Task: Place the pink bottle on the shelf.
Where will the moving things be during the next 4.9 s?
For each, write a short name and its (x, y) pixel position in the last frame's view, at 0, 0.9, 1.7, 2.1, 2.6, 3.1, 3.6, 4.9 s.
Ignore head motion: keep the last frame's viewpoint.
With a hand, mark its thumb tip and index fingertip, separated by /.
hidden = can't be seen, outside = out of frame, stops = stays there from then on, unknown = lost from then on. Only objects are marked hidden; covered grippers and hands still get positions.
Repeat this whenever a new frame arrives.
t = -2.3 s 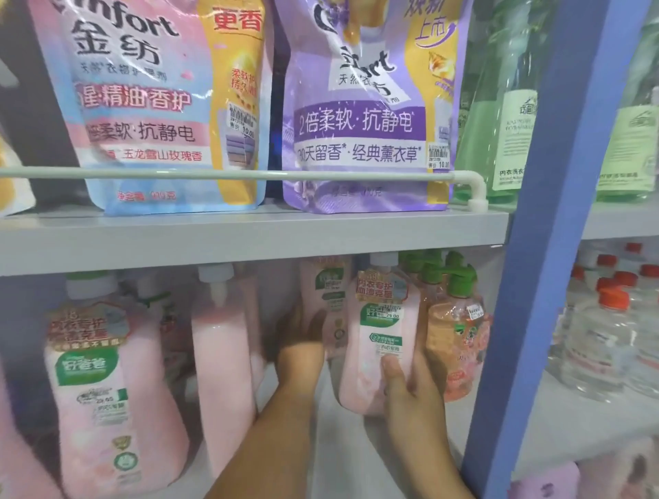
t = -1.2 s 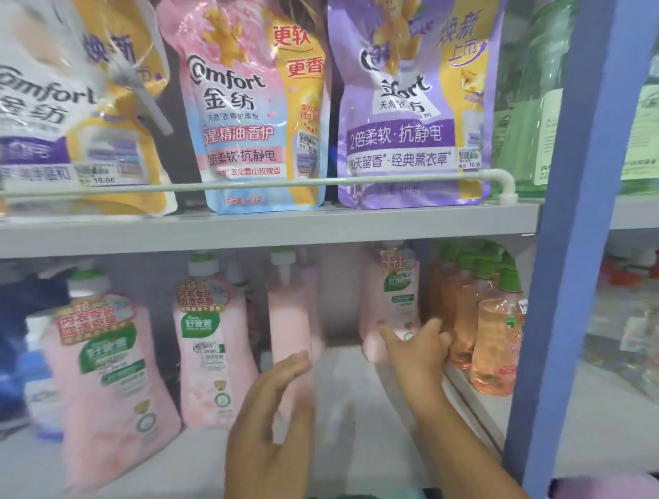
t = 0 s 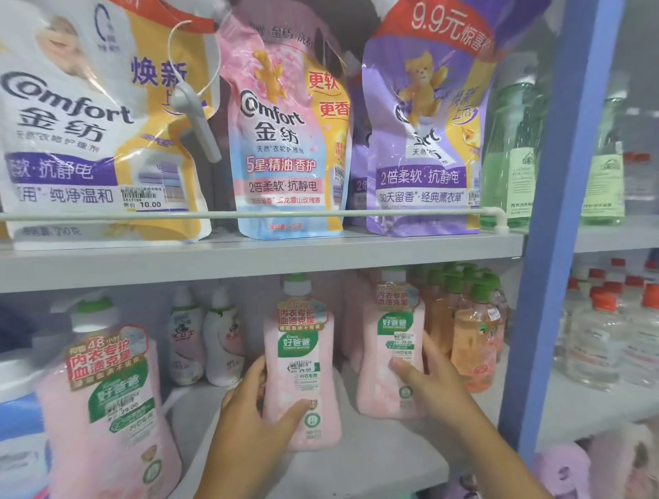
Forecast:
pink pump bottle: (391, 350) (398, 332) stops
pink pump bottle: (301, 370) (348, 365) (341, 356) (322, 344) (270, 351) (277, 349) (277, 349) (280, 341)
pink pump bottle: (108, 412) (108, 412) (108, 412) (108, 412) (206, 394) (226, 386) (235, 387) (236, 384)
pink pump bottle: (297, 323) (297, 323) (302, 326) (287, 334) (287, 334) (306, 312) (313, 314) (318, 312)
left hand: (308, 410)/(284, 358) (358, 397)/(333, 367) (305, 340)/(305, 322) (124, 447)/(79, 422) (209, 415)/(196, 381) (222, 406)/(211, 368) (238, 410)/(220, 361) (229, 423)/(214, 369)
right hand: (393, 362)/(396, 332) (373, 369)/(394, 331) (336, 407)/(357, 343) (315, 389)/(333, 350) (272, 370)/(284, 351) (290, 332)/(324, 307) (314, 327)/(332, 311) (272, 363)/(278, 345)

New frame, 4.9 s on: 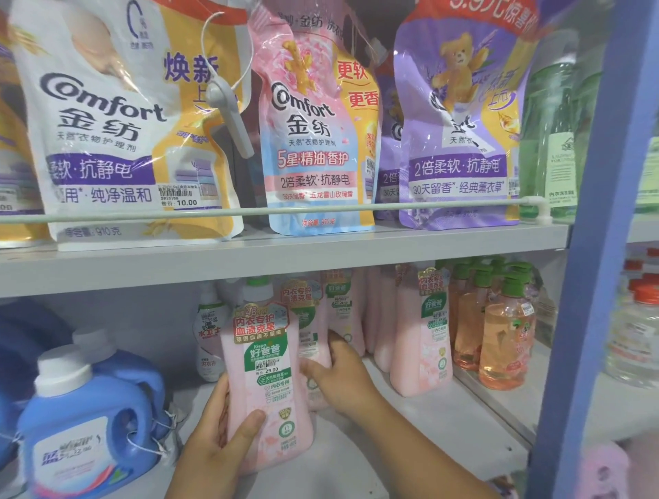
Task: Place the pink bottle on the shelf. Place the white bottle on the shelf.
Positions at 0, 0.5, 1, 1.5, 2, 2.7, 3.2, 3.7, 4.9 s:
pink pump bottle: (307, 337) (343, 317) (347, 318) (369, 309) hidden hidden hidden hidden hidden
pink pump bottle: (266, 381) (265, 380) (264, 377) (347, 344) (357, 339) stops
white pump bottle: (210, 337) (210, 337) (210, 337) (210, 337) (210, 337) (210, 337) (210, 337) (213, 332) outside
white pump bottle: (250, 336) (250, 336) (250, 336) (250, 336) (250, 336) (250, 336) (250, 336) (251, 326) outside
left hand: (261, 419)/(244, 366) (261, 421)/(242, 366) (271, 437)/(248, 369) (344, 383)/(338, 353) (354, 372)/(340, 345) (364, 370)/(343, 344) (236, 359)/(223, 363) (229, 338)/(222, 337) outside
right hand: (300, 360)/(305, 342) (316, 351)/(355, 330) (337, 349)/(356, 339) (398, 366)/(420, 339) (413, 364)/(429, 341) (407, 358)/(430, 334) (259, 373)/(275, 352) (233, 348)/(250, 338) outside

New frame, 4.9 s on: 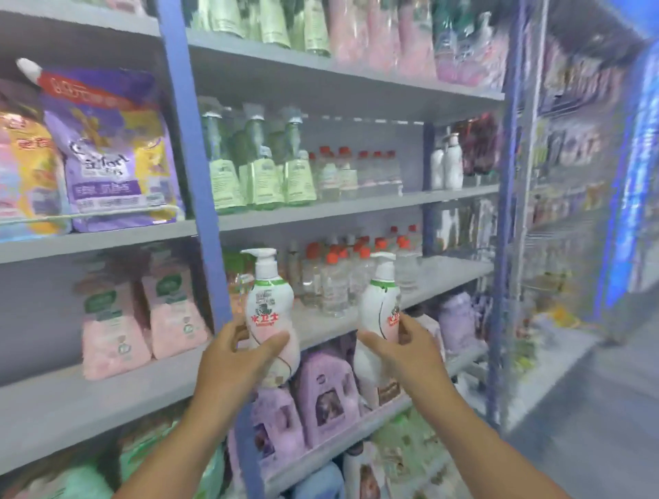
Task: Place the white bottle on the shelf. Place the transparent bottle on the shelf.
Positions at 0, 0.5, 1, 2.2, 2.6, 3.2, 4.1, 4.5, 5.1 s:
white pump bottle: (271, 324) (303, 295) (307, 283) hidden hidden hidden hidden hidden hidden
white pump bottle: (379, 329) (413, 289) (437, 261) hidden (406, 260) stops
clear bottle with red cap: (335, 285) (335, 285) (335, 285) hidden (415, 161) (380, 174) (366, 176) stops
clear bottle with red cap: hidden (406, 262) (406, 262) hidden (443, 161) (401, 172) (384, 175) stops
left hand: (282, 337)/(266, 325) (315, 304)/(298, 296) (316, 291)/(307, 283) unknown
right hand: (359, 333)/(371, 321) (402, 297)/(408, 291) (429, 262)/(435, 259) unknown

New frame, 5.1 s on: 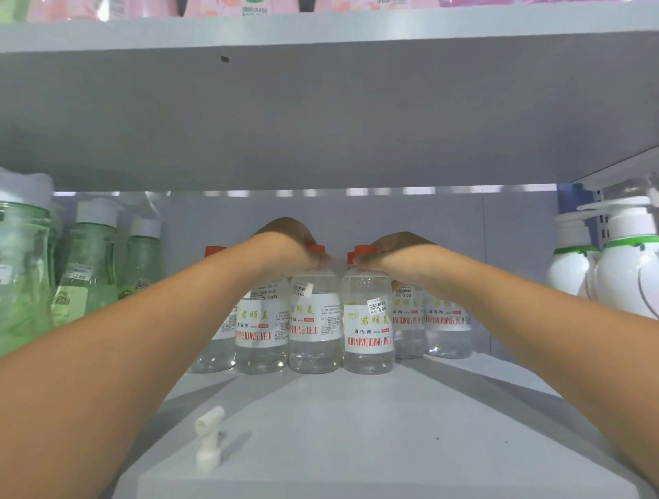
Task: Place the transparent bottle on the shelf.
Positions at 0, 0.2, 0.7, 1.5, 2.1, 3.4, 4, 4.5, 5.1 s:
clear bottle with red cap: (315, 314) (314, 314) (314, 313) (314, 299) stops
clear bottle with red cap: outside outside outside outside outside outside hidden (451, 324) (430, 316)
clear bottle with red cap: outside outside outside outside outside outside outside (530, 321) (472, 310)
left hand: (331, 256)/(319, 262) (321, 256)/(315, 265) (327, 254)/(322, 252) (324, 250)/(309, 233) outside/(122, 422) outside unknown
right hand: (350, 258)/(360, 266) (352, 253)/(361, 261) (353, 252)/(369, 264) (363, 254)/(380, 251) outside/(397, 464) outside unknown

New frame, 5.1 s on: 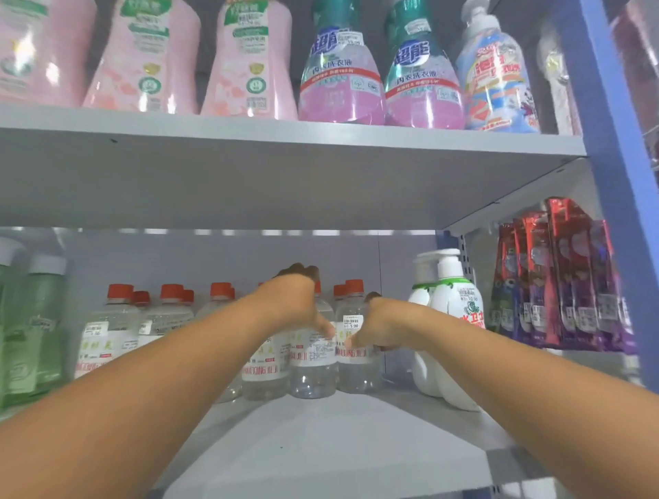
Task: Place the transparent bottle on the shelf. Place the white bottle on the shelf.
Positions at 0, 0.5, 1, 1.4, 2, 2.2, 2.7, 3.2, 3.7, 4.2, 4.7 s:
white pump bottle: (422, 329) (422, 329) (422, 329) (422, 329) (422, 329) (422, 329) (419, 330) outside outside stops
white pump bottle: (457, 314) (457, 314) (457, 314) (457, 314) (457, 314) (457, 314) (541, 339) outside outside stops
left hand: (336, 337)/(314, 281) (318, 292)/(310, 298) (314, 287)/(304, 293) (322, 287)/(305, 289) (331, 261)/(327, 253) (411, 283)/(390, 281) (437, 325)/(423, 304) outside outside outside outside
right hand: (347, 346)/(367, 320) (335, 284)/(352, 293) (350, 289)/(353, 293) (351, 288)/(352, 284) (368, 269)/(369, 256) (444, 310)/(479, 281) (523, 344)/(525, 337) outside outside outside outside

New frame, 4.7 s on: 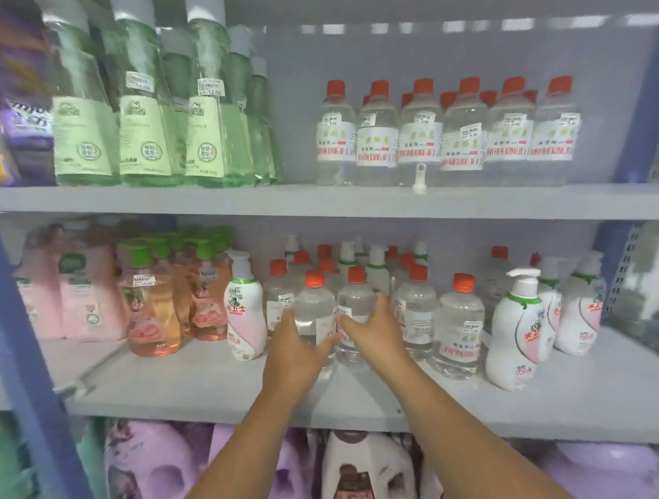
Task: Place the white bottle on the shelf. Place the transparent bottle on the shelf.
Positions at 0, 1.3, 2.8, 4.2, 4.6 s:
clear bottle with red cap: (314, 319) (348, 79) (341, 133) stops
clear bottle with red cap: (355, 314) (456, 64) (389, 137) stops
left hand: (338, 335)/(314, 312) (398, 78)/(319, 79) (352, 94)/(341, 95) (338, 103)/(339, 97) (347, 105)/(338, 92)
right hand: (335, 316)/(360, 292) (443, 27)/(451, 31) (382, 66)/(384, 77) (388, 70)/(392, 85) (382, 69)/(390, 85)

